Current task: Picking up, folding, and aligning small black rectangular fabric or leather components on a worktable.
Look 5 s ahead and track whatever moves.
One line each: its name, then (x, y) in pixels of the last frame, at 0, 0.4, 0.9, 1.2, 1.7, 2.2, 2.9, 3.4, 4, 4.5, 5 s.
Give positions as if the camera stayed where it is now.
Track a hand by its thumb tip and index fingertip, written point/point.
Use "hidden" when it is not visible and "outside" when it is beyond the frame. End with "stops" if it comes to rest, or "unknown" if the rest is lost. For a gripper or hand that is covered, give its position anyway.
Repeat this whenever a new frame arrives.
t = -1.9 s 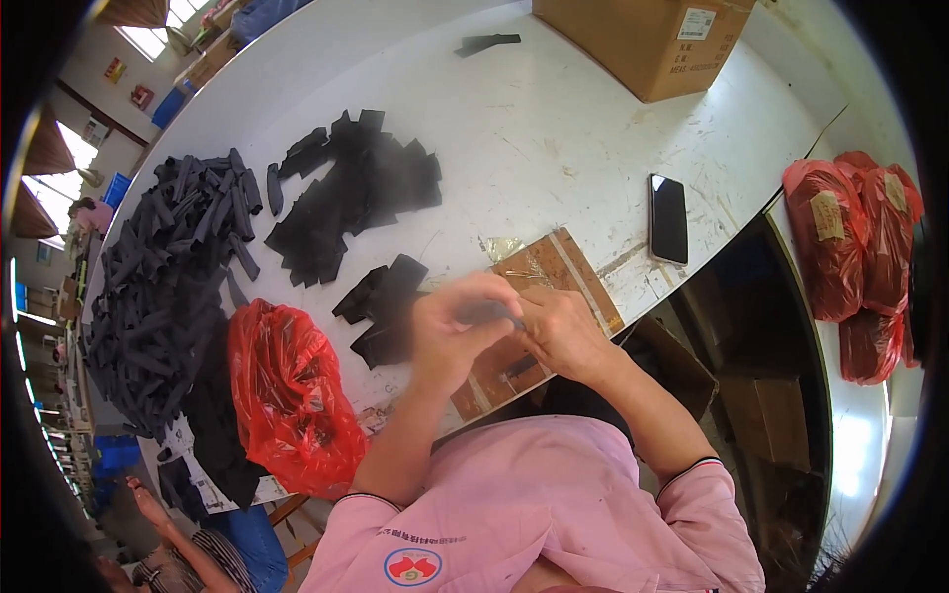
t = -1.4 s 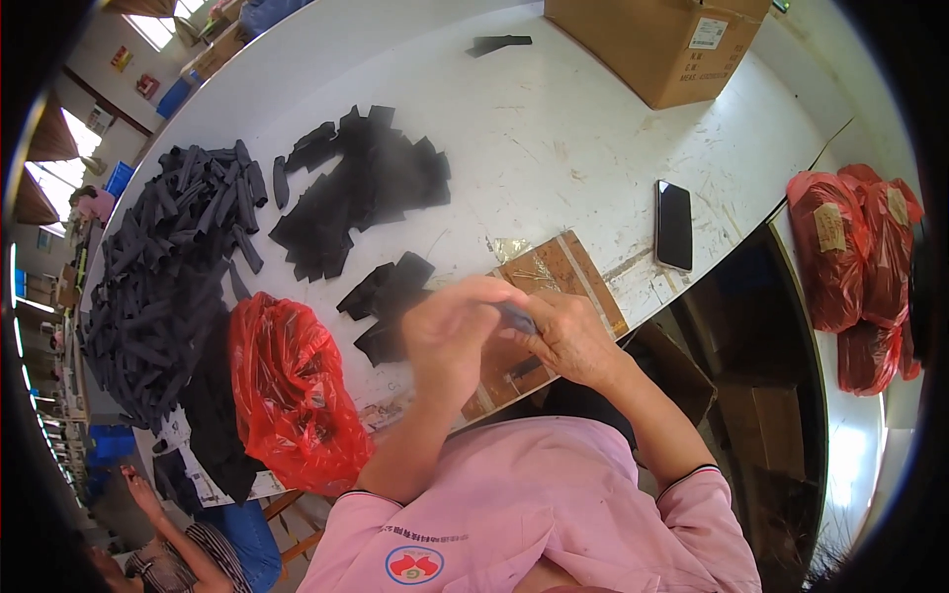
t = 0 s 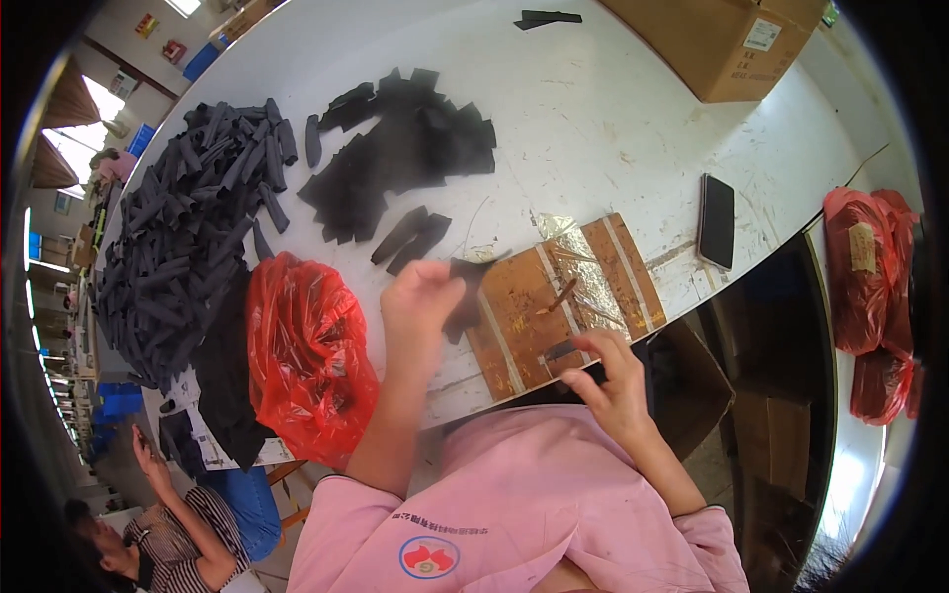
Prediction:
black fabric piece: (466, 292) (542, 358) (562, 410) (562, 415) (556, 326) (531, 355) (547, 385) (555, 345) (542, 274) (573, 296) (541, 283)
left hand: (458, 285)/(451, 276) (508, 361)/(508, 341) (535, 369)/(539, 361) (517, 385)/(528, 376) (530, 365)/(527, 358) (532, 364)/(534, 338) (540, 407)/(558, 341) (536, 305)/(561, 258) (507, 262)/(528, 241) (564, 293)/(567, 282) (559, 293)/(560, 269)
right hand: (566, 373)/(581, 341) (543, 351)/(555, 361) (543, 390)/(565, 381) (536, 396)/(557, 386) (522, 388)/(540, 351) (547, 351)/(546, 348) (565, 347)/(556, 360) (584, 271)/(579, 299) (553, 259)/(556, 285) (586, 304)/(586, 280) (554, 311)/(568, 309)

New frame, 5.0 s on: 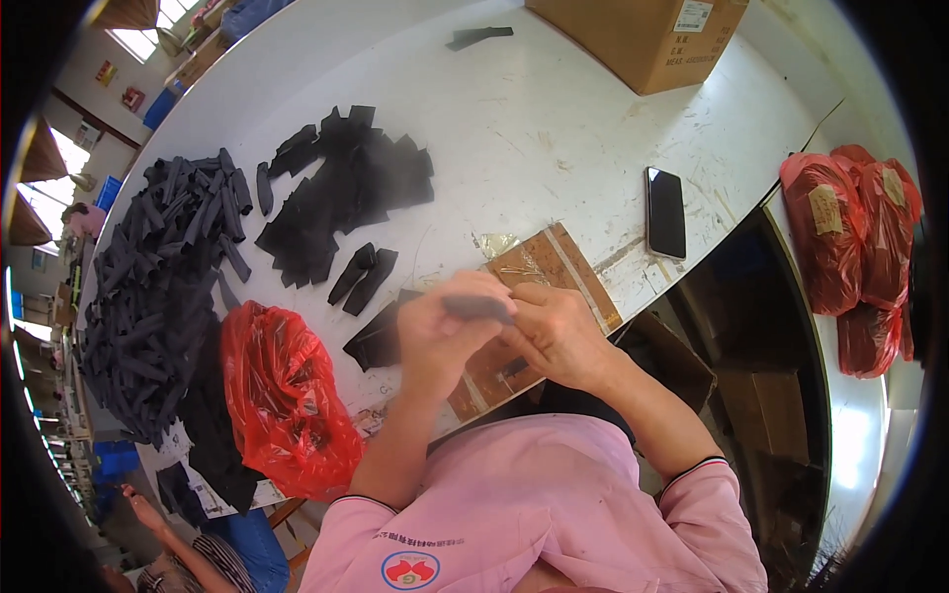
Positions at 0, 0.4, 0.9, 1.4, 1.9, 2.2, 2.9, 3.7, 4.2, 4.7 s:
black fabric piece: (476, 308) (508, 314) (474, 318) (695, 291) hidden hidden hidden hidden hidden hidden
black fabric piece: hidden hidden hidden (400, 328) (476, 391) (499, 397) (507, 333) (480, 371) (499, 387) (475, 305)
left hand: (487, 318)/(489, 294) (512, 322)/(510, 302) (441, 308)/(449, 299) (397, 333)/(388, 309) (443, 382)/(438, 379) (437, 373)/(463, 350) (492, 373)/(485, 366) (466, 375)/(462, 354) (486, 368)/(472, 355) (448, 296)/(471, 273)
right hand: (497, 332)/(512, 328) (503, 332)/(515, 325) (493, 337)/(520, 338) (702, 308)/(671, 322) (488, 381)/(493, 369) (512, 387)/(518, 388) (500, 373)/(507, 361) (488, 361)/(490, 375) (498, 368)/(508, 361) (499, 278)/(505, 307)

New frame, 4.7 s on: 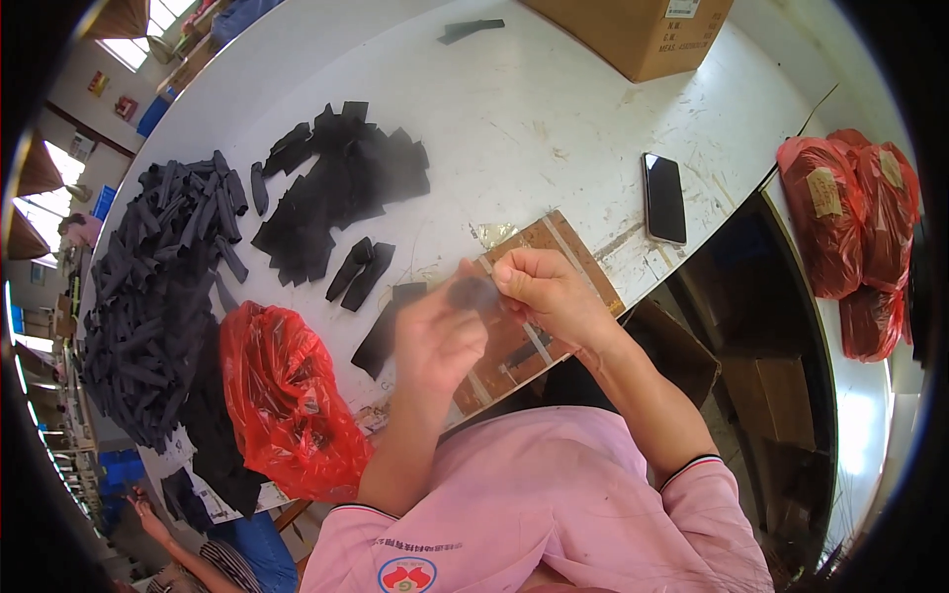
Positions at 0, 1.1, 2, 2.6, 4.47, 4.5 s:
black fabric piece: (472, 295) (479, 299) (473, 306) (691, 262) hidden hidden
black fabric piece: hidden hidden hidden (391, 322) (553, 346) (557, 344)
left hand: (444, 287)/(466, 263) (479, 315)/(473, 285) (428, 300)/(441, 289) (386, 333)/(378, 321) (513, 369)/(514, 357) (513, 370)/(514, 358)
right hand: (495, 265)/(503, 295) (503, 321)/(518, 312) (494, 327)/(519, 316) (703, 268)/(679, 305) (553, 343)/(540, 338) (554, 342)/(542, 336)

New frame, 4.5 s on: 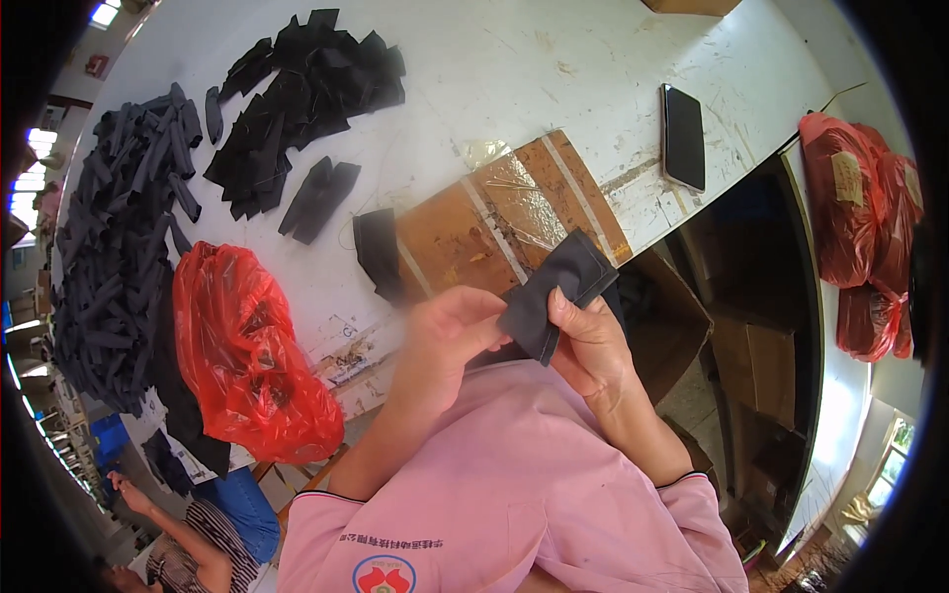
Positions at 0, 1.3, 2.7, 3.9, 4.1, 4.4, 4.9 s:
black fabric piece: (556, 294) (516, 286) (514, 323) (467, 216) (479, 233) (497, 229) (472, 220)
left hand: (500, 322)/(502, 306) (494, 307)/(491, 301) (494, 332)/(503, 285) (421, 201)/(444, 167) (441, 233)/(470, 210) (464, 227)/(467, 192) (485, 220)/(478, 191)
right hand: (553, 291)/(537, 281) (520, 334)/(540, 295) (530, 294)/(525, 307) (483, 187)/(494, 226) (481, 209)/(493, 239) (507, 204)/(503, 222) (494, 253)/(503, 238)

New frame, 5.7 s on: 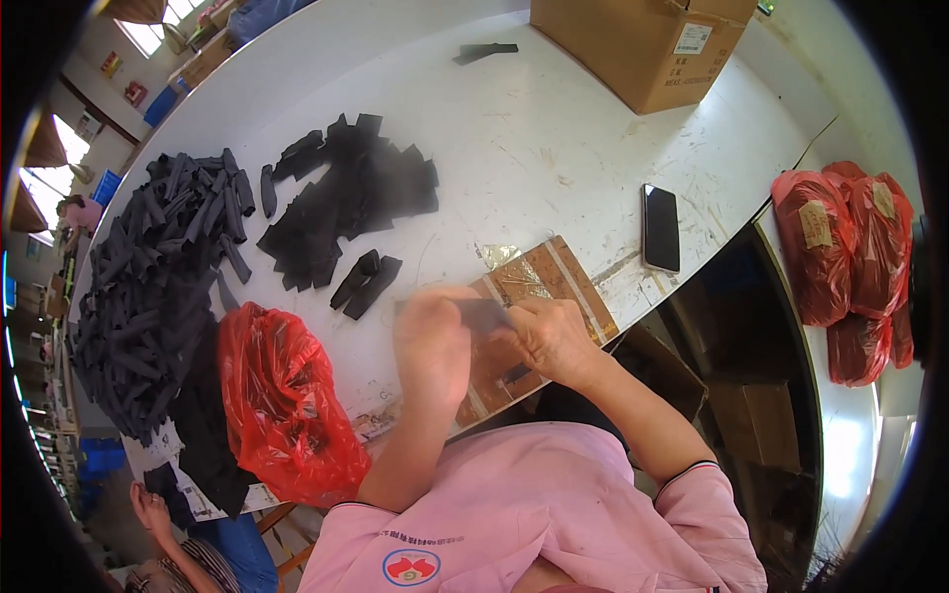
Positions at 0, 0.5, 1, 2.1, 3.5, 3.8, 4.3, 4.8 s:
black fabric piece: (480, 314) (589, 246) (646, 361) hidden hidden hidden hidden hidden
black fabric piece: (408, 326) (408, 326) (416, 325) (529, 408) (561, 384) (525, 453) (543, 443) (537, 389)
left hand: (444, 311)/(456, 301) (411, 304)/(413, 293) (414, 322)/(409, 315) (502, 400)/(501, 395) (468, 377)/(469, 349) (417, 430)/(424, 356) (435, 461)/(468, 414) (485, 370)/(490, 351)
right hand: (497, 335)/(519, 331) (542, 304)/(546, 325) (636, 374)/(627, 392) (529, 405)/(533, 397) (496, 361)/(497, 375) (473, 432)/(475, 432) (472, 395)/(473, 400) (512, 365)/(521, 368)

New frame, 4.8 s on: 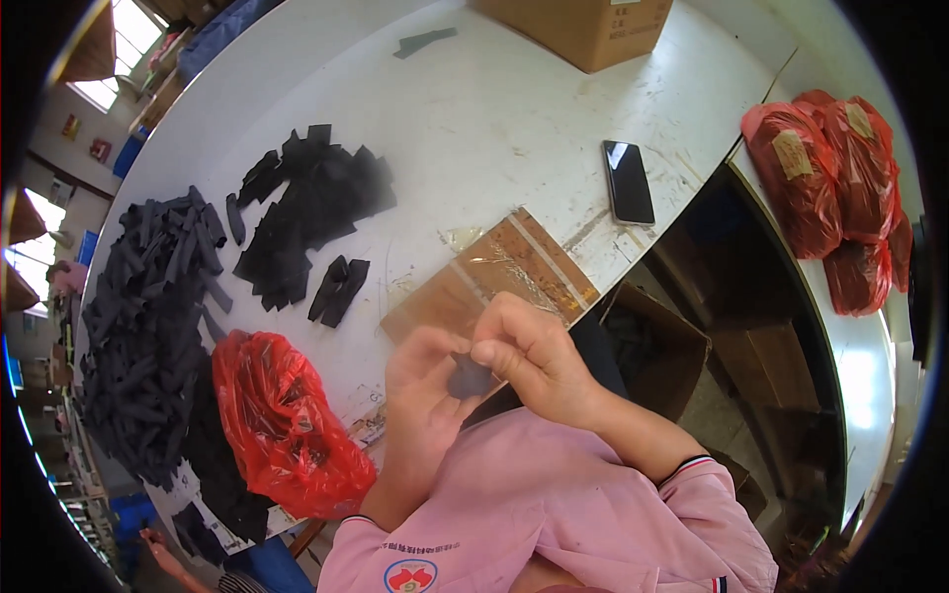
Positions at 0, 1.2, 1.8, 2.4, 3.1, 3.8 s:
black fabric piece: (470, 375) (444, 292) (433, 296) (662, 261) hidden hidden
black fabric piece: (326, 289) (326, 289) (326, 289) (328, 281) (510, 354) (523, 340)
left hand: (450, 359)/(453, 338) (438, 298)/(444, 280) (370, 294)/(393, 283) (325, 307)/(313, 301) (494, 387)/(488, 378) (490, 377)/(491, 365)
right hand: (476, 349)/(489, 351) (466, 317)/(486, 313) (469, 317)/(488, 308) (646, 280)/(630, 319) (506, 359)/(499, 357) (528, 327)/(520, 330)

